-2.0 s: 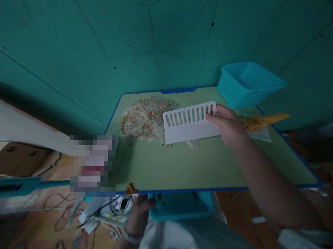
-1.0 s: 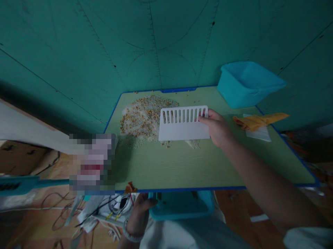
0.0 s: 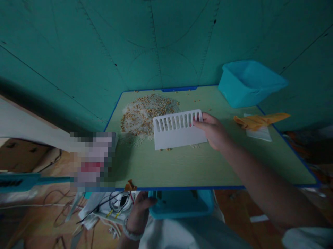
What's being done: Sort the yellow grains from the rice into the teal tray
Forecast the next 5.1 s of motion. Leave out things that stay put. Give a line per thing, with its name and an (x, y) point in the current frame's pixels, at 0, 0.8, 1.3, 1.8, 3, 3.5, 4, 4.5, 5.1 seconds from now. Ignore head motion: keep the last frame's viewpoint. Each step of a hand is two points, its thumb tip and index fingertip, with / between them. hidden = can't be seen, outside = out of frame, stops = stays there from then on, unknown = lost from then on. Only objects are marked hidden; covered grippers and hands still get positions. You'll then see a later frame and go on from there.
white slotted plastic scraper: (180, 129) (176, 136) (177, 139) (176, 143) (171, 171) (173, 176) (203, 109) (193, 115) (191, 116)
small bunch of yellow grains: (168, 149) (170, 156) (168, 156) (167, 162) (165, 189) hidden hidden hidden hidden
right hand: (191, 122)/(192, 120) (189, 129)/(188, 125) (190, 131)/(189, 126) (188, 133)/(186, 127) (188, 170)/(184, 167) (191, 172)/(188, 170) (215, 101)/(216, 99) (202, 108)/(204, 105) (200, 110)/(201, 107)

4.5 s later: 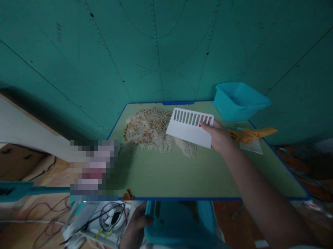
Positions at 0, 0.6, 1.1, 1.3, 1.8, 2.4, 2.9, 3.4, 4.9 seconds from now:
white slotted plastic scraper: (191, 127) (189, 129) (187, 131) (185, 134) (184, 131) (181, 137) (177, 139) (175, 143) (170, 155)
small bunch of yellow grains: hidden hidden hidden hidden hidden (161, 153) (160, 155) (158, 161) (153, 178)
right hand: (199, 122)/(200, 119) (197, 123)/(198, 120) (195, 125)/(197, 123) (194, 127)/(196, 125) (194, 127)/(195, 126) (190, 131)/(192, 131) (187, 132)/(188, 132) (184, 136)/(186, 135) (179, 147)/(179, 145)

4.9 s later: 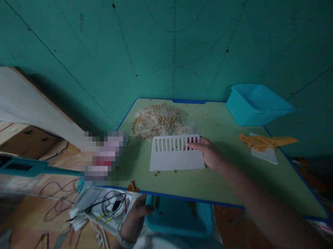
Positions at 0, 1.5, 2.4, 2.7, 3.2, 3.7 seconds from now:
white slotted plastic scraper: (177, 153) (176, 159) (253, 178) (232, 177) (183, 161) (184, 158)
shallow teal tray: (180, 215) (196, 219) (188, 214) (178, 215) (158, 212) (161, 213)
left hand: (154, 211)/(159, 201) (168, 209)/(173, 197) (164, 207)/(168, 199) (154, 211)/(159, 198) (134, 214)/(138, 201) (137, 214)/(141, 202)
right hand: (187, 145)/(187, 143) (187, 153)/(186, 149) (280, 176)/(274, 173) (254, 172)/(250, 169) (195, 156)/(195, 154) (197, 151)/(196, 148)

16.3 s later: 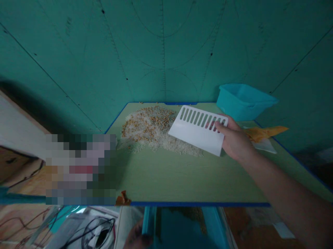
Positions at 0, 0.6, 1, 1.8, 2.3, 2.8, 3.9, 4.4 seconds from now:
white slotted plastic scraper: (200, 129) (197, 132) (194, 134) (196, 134) (194, 136) (191, 143) (188, 171) (197, 137)
shallow teal tray: hidden (185, 229) (185, 229) (185, 231) (185, 232) (186, 233) (185, 235) (191, 239)
small bunch of yellow grains: hidden hidden hidden hidden (169, 158) (170, 167) (181, 203) hidden
right hand: (213, 121)/(215, 117) (211, 123)/(213, 119) (209, 124)/(211, 120) (211, 123)/(211, 121) (209, 126)/(209, 124) (207, 130)/(206, 127) (199, 153)/(200, 150) (213, 126)/(215, 124)

